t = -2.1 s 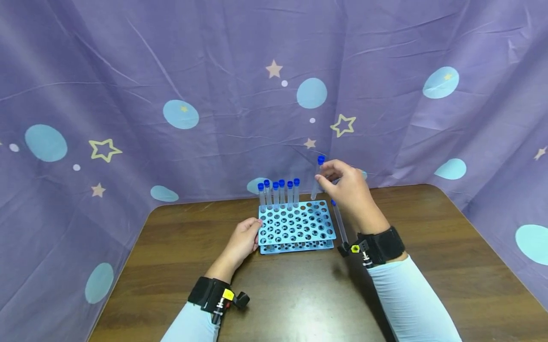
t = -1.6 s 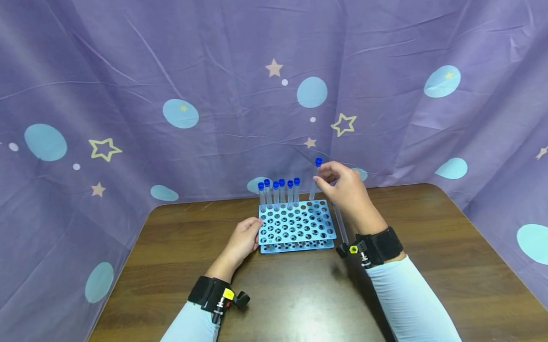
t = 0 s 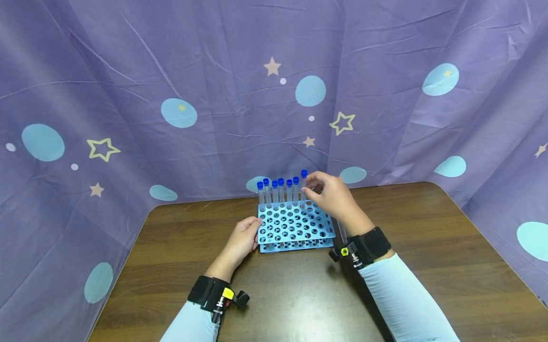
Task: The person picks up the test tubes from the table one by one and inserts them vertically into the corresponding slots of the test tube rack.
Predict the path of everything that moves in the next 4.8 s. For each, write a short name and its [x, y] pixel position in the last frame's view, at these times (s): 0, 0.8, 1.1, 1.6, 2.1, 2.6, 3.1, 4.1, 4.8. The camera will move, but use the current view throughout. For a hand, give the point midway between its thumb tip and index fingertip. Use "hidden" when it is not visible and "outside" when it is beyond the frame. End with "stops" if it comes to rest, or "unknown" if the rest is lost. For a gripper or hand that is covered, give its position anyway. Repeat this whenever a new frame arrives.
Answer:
right hand: [297, 188] [297, 195] [298, 196] [297, 196] [296, 197] [296, 197] [297, 197] [299, 197] [322, 188]

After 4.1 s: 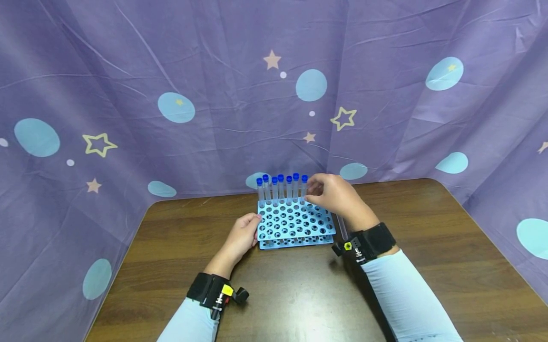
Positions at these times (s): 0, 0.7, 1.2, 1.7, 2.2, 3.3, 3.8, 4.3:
blue-capped test tube: [341, 221] [341, 221] [341, 221] [341, 221] [342, 217] [344, 206] [344, 187] [339, 175]
right hand: [299, 194] [322, 185] [331, 194] [332, 208] [331, 212] [334, 198] [331, 178] [324, 168]

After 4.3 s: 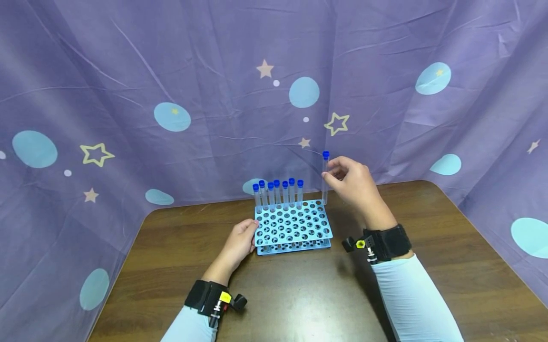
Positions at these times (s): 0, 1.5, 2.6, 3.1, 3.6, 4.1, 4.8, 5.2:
blue-capped test tube: [325, 179] [309, 182] [305, 190] stops
right hand: [319, 172] [305, 180] [298, 189] [299, 191] stops

